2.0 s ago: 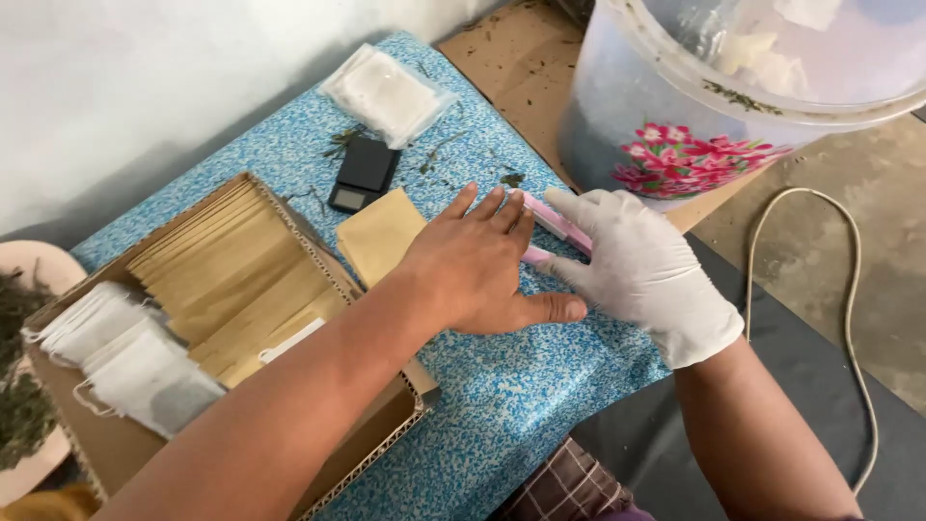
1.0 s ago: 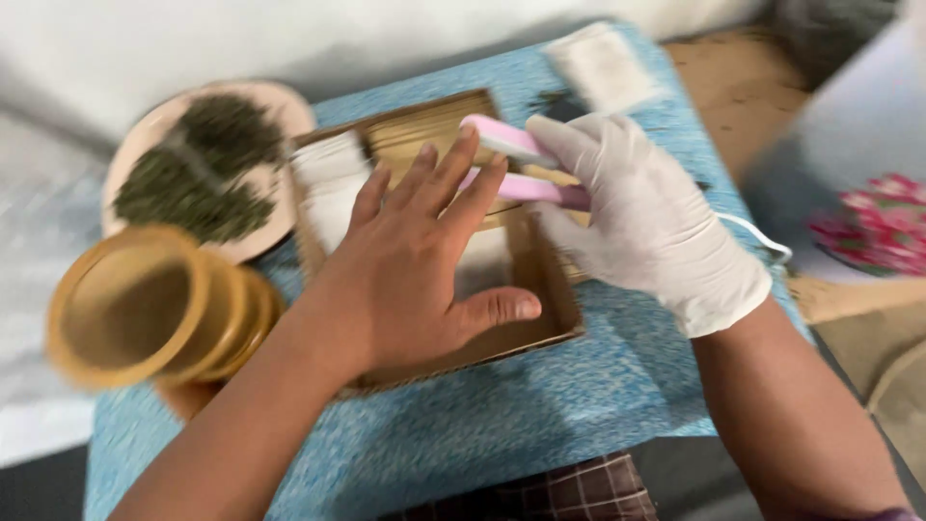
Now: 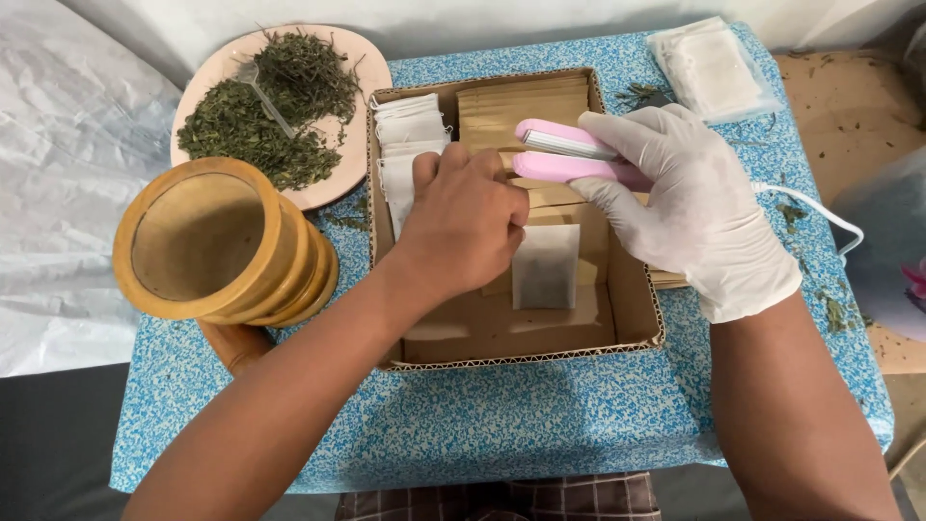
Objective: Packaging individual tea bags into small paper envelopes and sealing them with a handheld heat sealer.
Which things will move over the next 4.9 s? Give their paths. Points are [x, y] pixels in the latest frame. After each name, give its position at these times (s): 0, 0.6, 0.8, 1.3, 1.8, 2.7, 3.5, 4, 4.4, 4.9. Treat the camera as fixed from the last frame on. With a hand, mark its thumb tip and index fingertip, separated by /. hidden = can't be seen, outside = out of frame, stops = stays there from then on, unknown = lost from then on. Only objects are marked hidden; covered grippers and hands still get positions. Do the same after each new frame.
pink handheld heat sealer: [615, 162] [596, 162] [590, 166] [590, 167] [584, 170] [560, 161] [567, 168] [543, 131] [556, 143] [562, 157]
white filled tea bag: [546, 266] [515, 217] [506, 218] [491, 187] [496, 195] [498, 197] [512, 199] [497, 169] [503, 176] [500, 189]
left hand: [515, 231]/[514, 241] [478, 190]/[469, 186] [478, 185]/[452, 177] [452, 158]/[410, 162] [467, 164]/[420, 161] [475, 185]/[444, 151] [499, 186]/[469, 155] [479, 150]/[434, 137] [483, 152]/[431, 142] [470, 171]/[426, 159]
right hand: [582, 179]/[581, 124] [568, 185]/[568, 115] [566, 191]/[561, 124] [563, 193]/[567, 120] [555, 188]/[558, 135] [533, 184]/[533, 123] [539, 188]/[549, 125] [533, 152]/[536, 85] [542, 166]/[547, 101] [537, 182]/[546, 112]

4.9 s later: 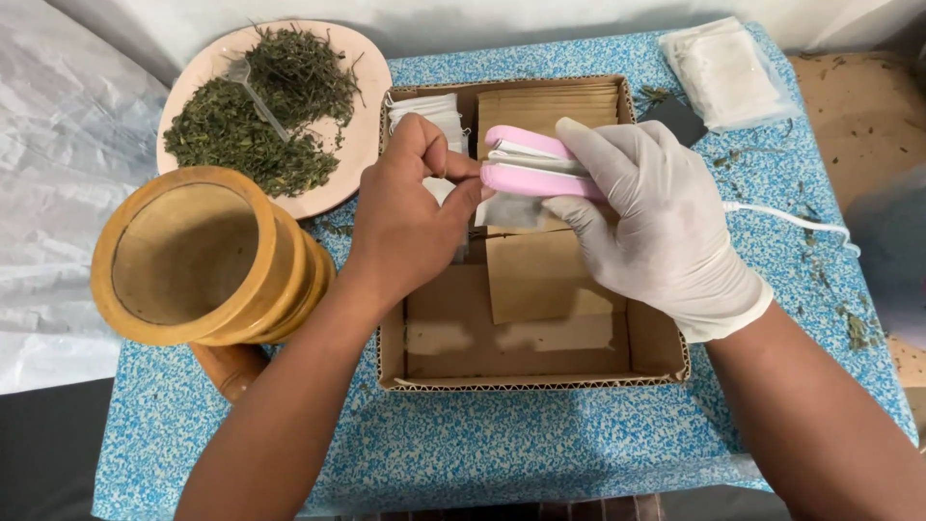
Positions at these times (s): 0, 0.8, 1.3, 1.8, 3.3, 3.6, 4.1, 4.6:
pink handheld heat sealer: [582, 171] [580, 172] [592, 165] [605, 156] [575, 204] [583, 187] stops
white filled tea bag: [514, 204] [514, 206] [526, 197] [534, 184] [510, 228] [512, 215] stops
left hand: [481, 184]/[435, 171] [484, 191]/[443, 179] [518, 256]/[470, 166] [518, 291]/[496, 123] [533, 246]/[510, 190] [528, 223]/[489, 165] [508, 213]/[474, 139] [503, 202]/[471, 143]
right hand: [553, 196]/[566, 123] [549, 195]/[556, 131] [563, 182]/[575, 125] [586, 164]/[592, 114] [569, 218]/[551, 169] [569, 206]/[563, 146] [564, 212]/[561, 142] [560, 209]/[564, 142]

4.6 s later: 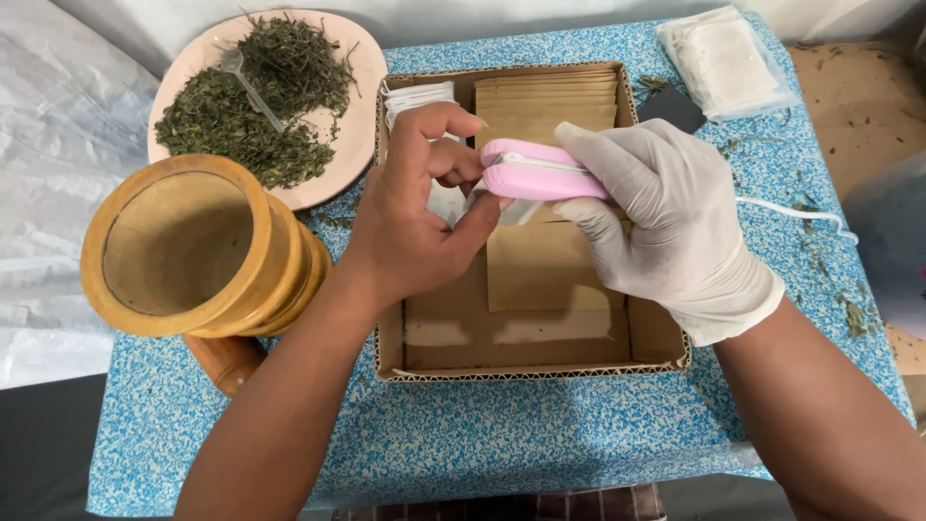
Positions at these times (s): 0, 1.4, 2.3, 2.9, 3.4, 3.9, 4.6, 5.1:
pink handheld heat sealer: [586, 177] [583, 183] [578, 187] [579, 183] [558, 182] [544, 174] [552, 179] [552, 179]
white filled tea bag: [506, 207] [515, 210] [508, 217] [519, 221] [500, 225] [482, 211] [487, 216] [490, 213]
left hand: [504, 192]/[471, 131] [529, 215]/[507, 190] [528, 229]/[500, 171] [519, 200]/[471, 202] [502, 189]/[497, 164] [482, 168]/[480, 179] [484, 167]/[479, 196] [489, 168]/[479, 198]
right hand: [563, 199]/[567, 130] [579, 199]/[565, 143] [569, 203]/[558, 148] [564, 204]/[561, 144] [547, 194]/[539, 139] [531, 186]/[543, 110] [532, 192]/[553, 167] [537, 195]/[553, 169]

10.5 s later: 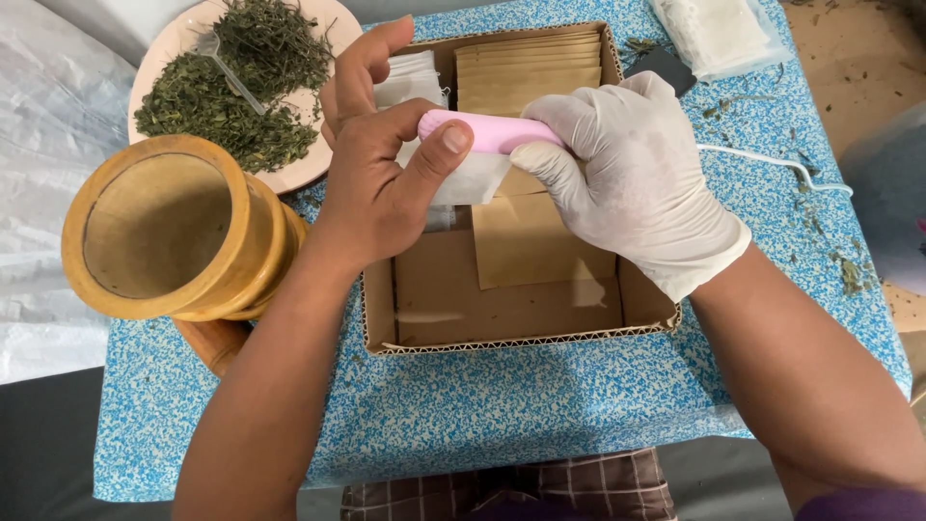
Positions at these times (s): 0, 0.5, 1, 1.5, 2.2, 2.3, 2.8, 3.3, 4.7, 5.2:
pink handheld heat sealer: [532, 136] [533, 136] [533, 136] [533, 136] [613, 155] [613, 157] [613, 164] [609, 157] stops
white filled tea bag: [472, 178] [475, 178] [475, 178] [476, 178] [530, 202] [531, 199] [537, 210] [531, 206] stops
left hand: [461, 131]/[455, 165] [462, 130]/[451, 167] [463, 130]/[454, 167] [463, 130]/[452, 169] [510, 181]/[490, 180] [512, 183]/[494, 179] [513, 185]/[492, 190] [510, 175]/[499, 179] [506, 179]/[491, 189] [509, 180]/[490, 191]
right hand: [515, 150]/[535, 134] [517, 153]/[535, 130] [517, 150]/[534, 127] [516, 151]/[533, 128] [579, 156]/[646, 186] [599, 158]/[636, 187] [596, 166]/[606, 189] [567, 163]/[631, 186] stops

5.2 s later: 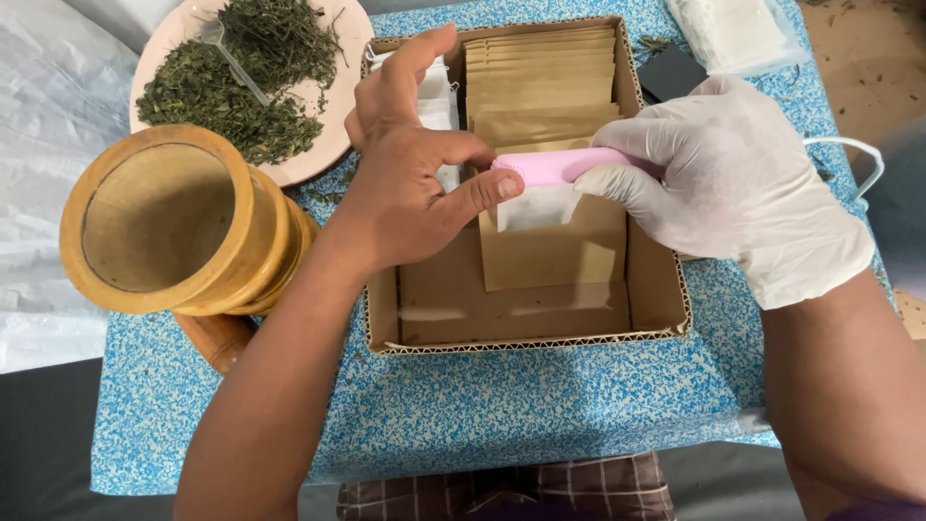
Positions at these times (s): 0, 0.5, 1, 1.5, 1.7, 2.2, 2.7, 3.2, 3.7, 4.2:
pink handheld heat sealer: [622, 162] [623, 159] [633, 136] [772, 156] [849, 174] [796, 209] [800, 197] [829, 202] [839, 234] [839, 234]
white filled tea bag: [538, 205] [538, 204] [505, 284] stops
small kraft paper envelope: hidden hidden hidden [680, 208] [680, 208] [680, 208] [680, 208] [720, 174] [659, 112] [460, 146]
left hand: [522, 181]/[500, 191] [524, 182]/[503, 184] [520, 185]/[513, 100] [671, 159]/[703, 62] [759, 149]/[800, 80] [754, 213]/[762, 150] [692, 206]/[697, 122] [735, 124]/[743, 92] [601, 91]/outside [465, 218]/[437, 39]
right hand: [584, 166]/[644, 192] [587, 167]/[635, 187] [598, 169]/[612, 94] [777, 186]/[780, 93] [848, 201]/[884, 122] [769, 223]/[828, 188] [767, 214]/[812, 200] [806, 170]/[870, 135] [705, 122]/[715, 53] [507, 134]/[504, 37]

